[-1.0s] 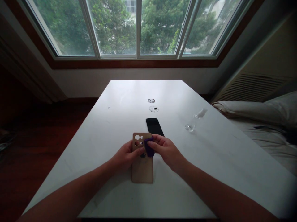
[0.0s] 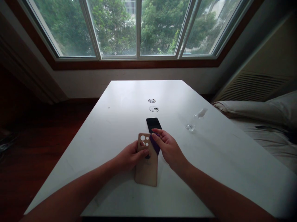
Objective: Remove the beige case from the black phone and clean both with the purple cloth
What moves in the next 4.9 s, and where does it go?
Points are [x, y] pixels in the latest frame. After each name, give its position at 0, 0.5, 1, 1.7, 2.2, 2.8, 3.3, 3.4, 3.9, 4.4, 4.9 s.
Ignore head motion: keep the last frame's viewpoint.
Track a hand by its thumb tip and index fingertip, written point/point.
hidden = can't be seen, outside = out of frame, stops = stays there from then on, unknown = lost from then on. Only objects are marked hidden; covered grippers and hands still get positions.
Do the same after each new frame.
beige phone case: [147, 160] [143, 160] [145, 161] [143, 161] [145, 161] [144, 161] [149, 143] [147, 141] [141, 134] [144, 138] [141, 144]
purple cloth: [155, 144] [155, 146] [158, 144] [157, 146] [155, 145] [155, 147] [160, 140] [157, 143] [153, 145] stops
left hand: [149, 151]/[149, 147] [147, 149]/[147, 144] [148, 149]/[148, 146] [146, 147]/[146, 145] [147, 150]/[147, 147] [148, 151]/[149, 146] [146, 148]/[146, 146] [145, 146]/[145, 144] [141, 139]/[140, 138] [137, 135]/[142, 140] [134, 133]/[136, 136]
right hand: [152, 134]/[152, 130] [149, 143]/[152, 129] [154, 133]/[153, 127] [153, 136]/[153, 128] [151, 135]/[151, 129] [149, 140]/[151, 130] [156, 132]/[156, 126] [152, 138]/[152, 128] [149, 144]/[149, 130] [149, 142]/[150, 132] [148, 147]/[145, 136]

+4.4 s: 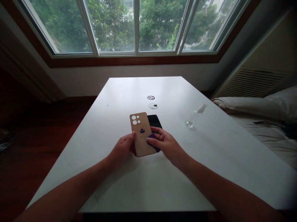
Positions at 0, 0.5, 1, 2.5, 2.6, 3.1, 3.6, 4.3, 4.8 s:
beige phone case: [143, 134] [140, 140] [140, 139] [141, 133] [141, 133] [140, 134] [139, 134] [143, 139] [143, 137]
purple cloth: [154, 142] [153, 143] [151, 143] [156, 132] [154, 130] [157, 132] [160, 131] [164, 126] [148, 142]
left hand: [136, 132]/[141, 137] [133, 130]/[135, 133] [133, 132]/[134, 134] [134, 132]/[134, 135] [134, 132]/[134, 134] [132, 130]/[133, 135] [130, 131]/[133, 135] [134, 133]/[137, 136] [135, 132]/[138, 136]
right hand: [148, 139]/[149, 129] [148, 143]/[145, 133] [145, 146]/[143, 134] [152, 134]/[149, 130] [156, 130]/[150, 129] [162, 126]/[159, 125] [161, 132]/[160, 120] [163, 124]/[164, 120] [156, 136]/[154, 132]

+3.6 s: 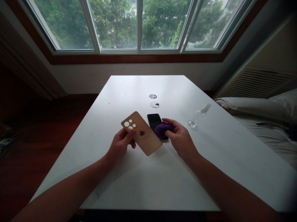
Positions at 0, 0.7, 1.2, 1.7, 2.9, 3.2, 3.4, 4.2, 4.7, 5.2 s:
beige phone case: [142, 133] [145, 138] [145, 136] [146, 143] [146, 152] [147, 149] [147, 149] [143, 140] [146, 143] [143, 140]
purple cloth: [163, 130] [167, 126] [151, 141] [146, 148] [146, 143] [145, 141] [147, 143] [148, 150] [149, 154] [150, 157]
left hand: [133, 129]/[135, 134] [137, 132]/[139, 135] [137, 131]/[140, 135] [140, 132]/[143, 133] [141, 136]/[143, 140] [140, 135]/[141, 140] [141, 136]/[142, 140] [137, 131]/[138, 135] [141, 134]/[142, 137] [137, 131]/[139, 135]
right hand: [164, 131]/[163, 119] [167, 123]/[167, 120] [159, 135]/[157, 131] [156, 141]/[150, 134] [155, 133]/[154, 132] [157, 131]/[159, 129] [153, 136]/[151, 131] [150, 145]/[146, 141] [149, 145]/[147, 132] [148, 152]/[143, 139]

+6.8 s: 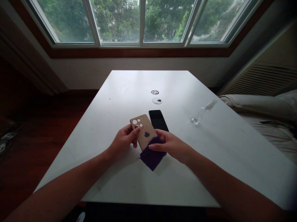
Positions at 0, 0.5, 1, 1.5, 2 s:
beige phone case: [147, 138] [145, 135] [145, 144] [149, 147] [143, 134]
purple cloth: [153, 154] [152, 151] [154, 130] [149, 129] [147, 122]
left hand: [140, 128]/[141, 130] [138, 127]/[139, 128] [137, 125]/[148, 133] [150, 145]/[151, 137] [143, 135]/[145, 128]
right hand: [150, 148]/[146, 136] [150, 147]/[146, 133] [164, 135]/[151, 127] [159, 138]/[144, 134] [159, 137]/[148, 127]

